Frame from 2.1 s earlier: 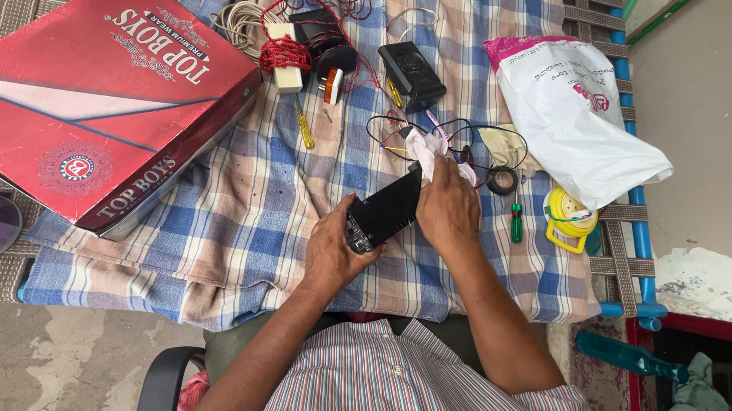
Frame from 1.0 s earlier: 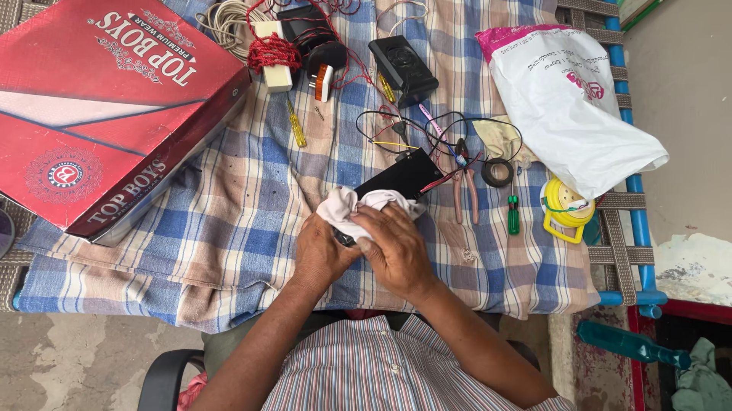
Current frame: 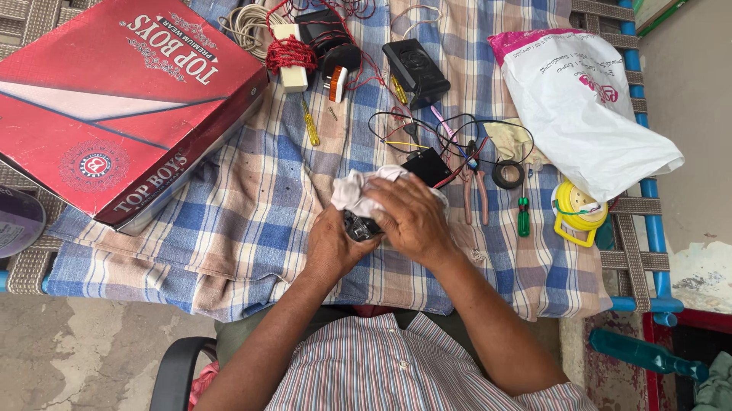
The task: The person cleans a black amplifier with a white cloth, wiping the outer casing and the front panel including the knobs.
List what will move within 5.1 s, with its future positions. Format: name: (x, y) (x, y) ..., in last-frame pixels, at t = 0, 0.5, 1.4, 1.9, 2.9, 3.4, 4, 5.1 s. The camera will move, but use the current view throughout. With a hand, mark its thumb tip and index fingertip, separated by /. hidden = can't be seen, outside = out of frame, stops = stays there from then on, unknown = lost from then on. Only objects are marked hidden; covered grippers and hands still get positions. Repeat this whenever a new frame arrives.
black amplifier: (403, 188) (398, 192) (398, 183) (402, 188) (392, 200) (392, 204) (398, 199) (379, 188)
white cloth: (372, 190) (367, 192) (356, 201) (377, 211) (430, 153) (424, 166) (442, 176) (454, 191)
left hand: (380, 242)/(351, 202) (378, 243)/(352, 205) (381, 239)/(356, 199) (384, 240)/(353, 185) (384, 243)/(353, 188) (383, 244)/(353, 190) (384, 245)/(352, 191) (369, 213)/(332, 168)
right hand: (371, 213)/(367, 191) (375, 206)/(369, 185) (366, 222)/(357, 202) (379, 222)/(378, 207) (422, 167)/(438, 149) (426, 179)/(435, 158) (440, 166)/(444, 159) (464, 185)/(470, 168)

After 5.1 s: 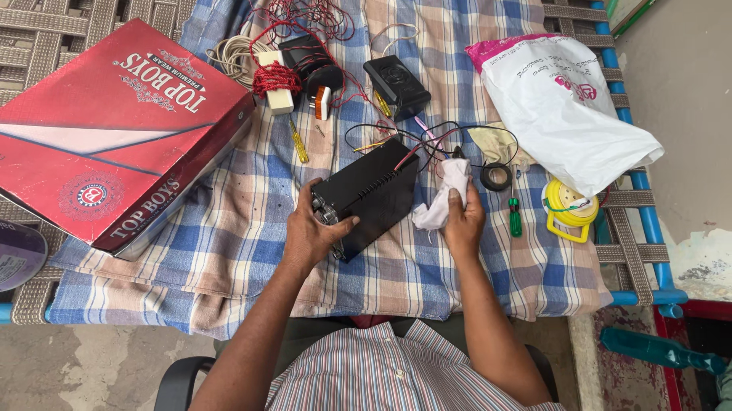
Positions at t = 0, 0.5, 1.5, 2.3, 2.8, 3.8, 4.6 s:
black amplifier: (366, 196) (354, 192) (354, 183) (374, 219) (398, 246) (364, 234) (349, 216)
white cloth: (444, 194) (400, 206) (386, 230) (426, 258) (462, 274) (428, 261) (391, 171)
left hand: (357, 222)/(320, 180) (345, 207)/(305, 177) (338, 175)/(297, 180) (308, 228)/(327, 243) (354, 296)/(351, 219) (381, 272)/(375, 217) (325, 258)/(315, 208)
right hand: (453, 188)/(458, 171) (399, 214)/(403, 195) (388, 213)/(376, 212) (418, 229)/(406, 232) (440, 234)/(428, 242) (423, 213)/(424, 223) (383, 201)/(386, 176)

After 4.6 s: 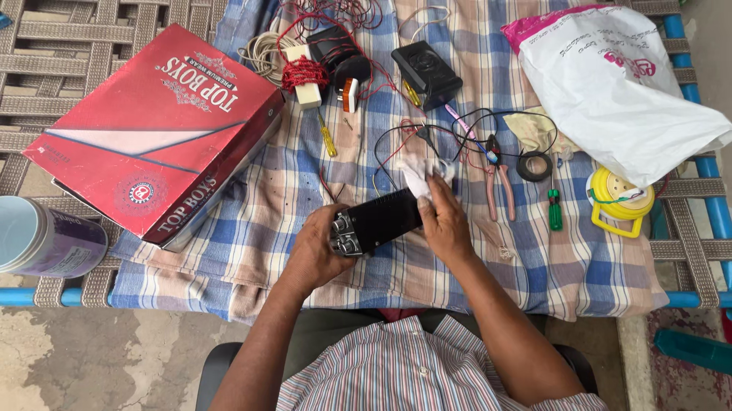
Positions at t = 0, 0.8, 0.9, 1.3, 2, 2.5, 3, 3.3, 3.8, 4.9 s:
white cloth: (422, 175) (452, 220) (438, 239) (405, 200) (361, 213) (404, 216) (368, 213) (378, 223) (356, 207) (385, 224)
right hand: (413, 205)/(417, 179) (453, 211)/(458, 191) (425, 212)/(425, 195) (395, 221)/(389, 201) (358, 236)/(345, 215) (414, 225)/(403, 215) (368, 242)/(354, 229) (383, 249)/(367, 235) (364, 233)/(348, 219) (386, 250)/(370, 237)

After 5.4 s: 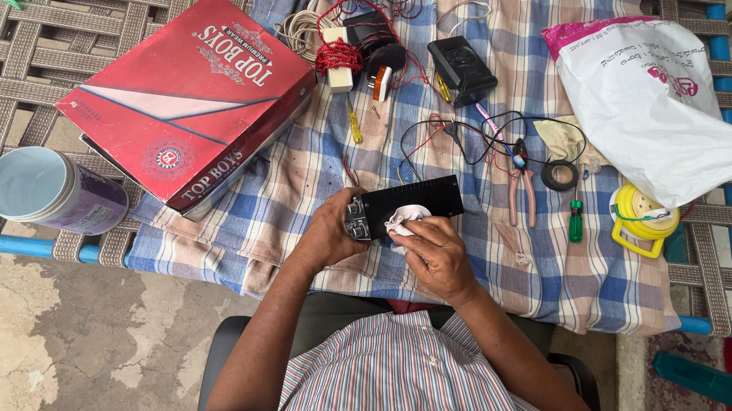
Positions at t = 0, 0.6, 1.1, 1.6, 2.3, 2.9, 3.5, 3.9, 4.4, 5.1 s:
black amplifier: (404, 205) (404, 204) (403, 207) (401, 204) (402, 205) (403, 206) (399, 203) (400, 206) (386, 208) (390, 204)
white cloth: (406, 219) (435, 225) (445, 226) (443, 226) (448, 196) (460, 178) (458, 200) (467, 205) (438, 195) (433, 196)
right hand: (409, 248)/(399, 234) (443, 224)/(436, 208) (464, 219)/(456, 199) (463, 213)/(454, 197) (435, 225)/(425, 215) (463, 193)/(454, 171) (455, 204)/(458, 178) (475, 217)/(466, 194) (404, 237)/(394, 211) (393, 237)/(385, 223)

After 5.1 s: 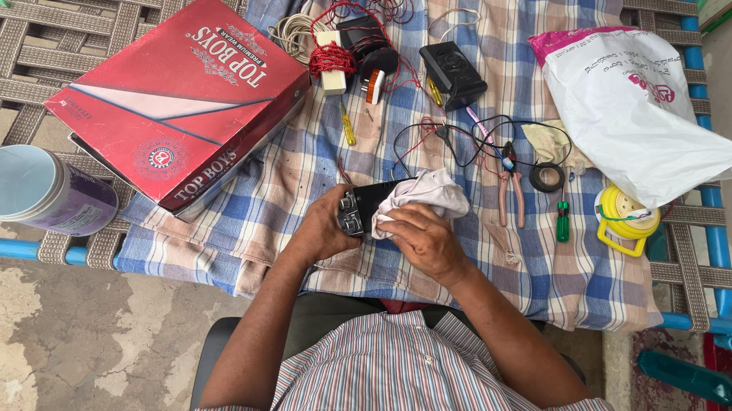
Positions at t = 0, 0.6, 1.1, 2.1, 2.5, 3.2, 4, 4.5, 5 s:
black amplifier: (383, 205) (394, 200) (393, 204) (394, 202) (394, 205) (394, 201) (400, 210) (399, 208) (394, 208)
white cloth: (426, 198) (388, 220) (409, 233) (376, 241) (517, 275) (392, 224) (527, 259) (394, 236) (403, 212)
right hand: (386, 238)/(378, 224) (380, 236)/(375, 221) (415, 213)/(412, 206) (368, 243)/(371, 237) (564, 246)/(561, 246) (380, 237)/(381, 219) (555, 225)/(554, 226) (391, 234)/(392, 227) (402, 210)/(398, 194)

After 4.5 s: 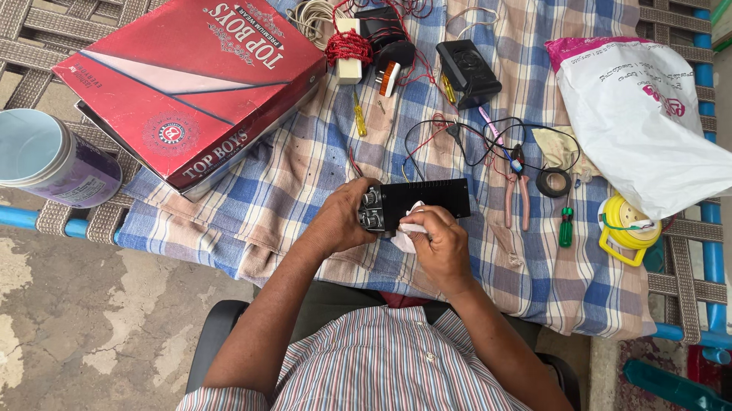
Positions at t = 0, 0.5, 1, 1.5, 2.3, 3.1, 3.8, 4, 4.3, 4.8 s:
black amplifier: (414, 202) (409, 202) (408, 196) (407, 198) (417, 202) (412, 193) (405, 191) (426, 196) (428, 199) (435, 209)
white cloth: (408, 229) (420, 206) (438, 199) (453, 186) (430, 185) (470, 232) (444, 237) (445, 245) (470, 252) (489, 211)
left hand: (377, 242)/(377, 187) (376, 242)/(377, 184) (376, 236)/(372, 181) (379, 236)/(375, 183) (380, 236)/(379, 182) (380, 231)/(374, 180) (382, 232)/(362, 176) (395, 226)/(389, 167) (418, 226)/(441, 172) (424, 226)/(447, 181)
right hand: (405, 228)/(406, 221) (420, 203)/(416, 188) (434, 215)/(436, 199) (454, 205)/(451, 190) (382, 230)/(376, 202) (512, 218)/(503, 213) (452, 213)/(457, 192) (460, 223)/(458, 204) (504, 238)/(512, 227) (492, 220)/(495, 204)

